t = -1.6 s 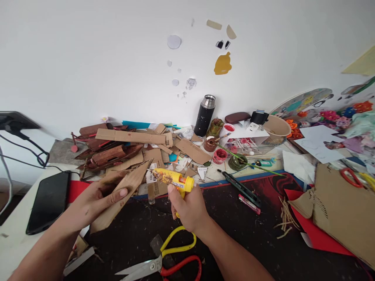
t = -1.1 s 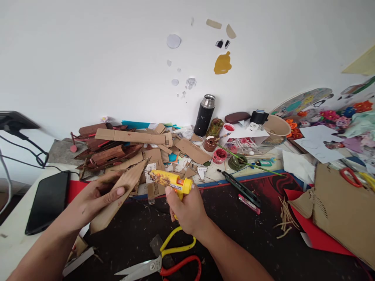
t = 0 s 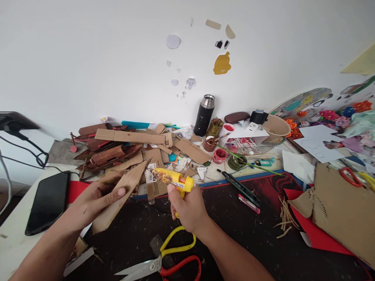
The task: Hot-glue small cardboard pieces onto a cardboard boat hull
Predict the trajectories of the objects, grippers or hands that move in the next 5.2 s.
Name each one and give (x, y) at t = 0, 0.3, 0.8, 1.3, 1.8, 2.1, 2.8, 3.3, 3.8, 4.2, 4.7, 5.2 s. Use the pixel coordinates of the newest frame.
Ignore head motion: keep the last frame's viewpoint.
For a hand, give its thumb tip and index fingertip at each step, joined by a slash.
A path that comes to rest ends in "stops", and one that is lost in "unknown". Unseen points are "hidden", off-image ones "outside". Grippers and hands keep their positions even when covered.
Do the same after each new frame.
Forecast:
right hand: (163, 186)/(172, 203) (163, 185)/(172, 202) (161, 188)/(170, 205) (159, 190)/(169, 207) (158, 190)/(169, 208) (161, 186)/(167, 202) (165, 184)/(168, 199) (165, 184)/(172, 202) (165, 184)/(172, 202) (165, 183)/(172, 200) (165, 183)/(171, 199) (164, 182)/(168, 196)

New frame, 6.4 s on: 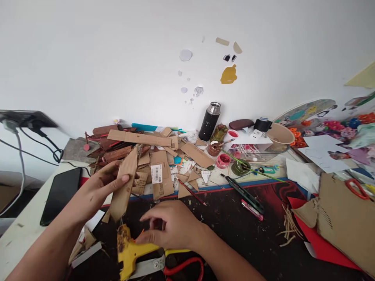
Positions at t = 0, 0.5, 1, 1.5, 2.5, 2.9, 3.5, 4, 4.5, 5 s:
yellow hot glue gun: (130, 251) (157, 245) stops
cardboard boat hull: (124, 185) (141, 210) (146, 214) (144, 220) (144, 222) (145, 222) (148, 222) (150, 221) stops
left hand: (133, 177)/(134, 162) (152, 196)/(152, 173) (154, 200)/(157, 177) (157, 192)/(160, 179) (156, 193)/(159, 180) (159, 192)/(162, 181) (161, 194)/(164, 182) (161, 199)/(164, 184) stops
right hand: (131, 243)/(139, 223) (173, 178)/(170, 184) (173, 179)/(173, 184) (172, 181)/(174, 187) (171, 181)/(176, 188) (171, 181)/(177, 188) (172, 181)/(177, 188) (174, 183)/(177, 188) stops

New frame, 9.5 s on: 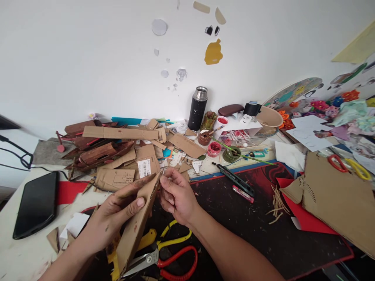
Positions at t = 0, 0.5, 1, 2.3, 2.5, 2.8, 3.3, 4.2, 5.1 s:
left hand: (145, 198)/(151, 177) (148, 198)/(154, 178) (148, 199)/(153, 179) (147, 202)/(154, 182) (148, 201)/(154, 183) (148, 200)/(155, 183) (148, 199)/(156, 182) (148, 198)/(155, 181) (150, 197)/(159, 182)

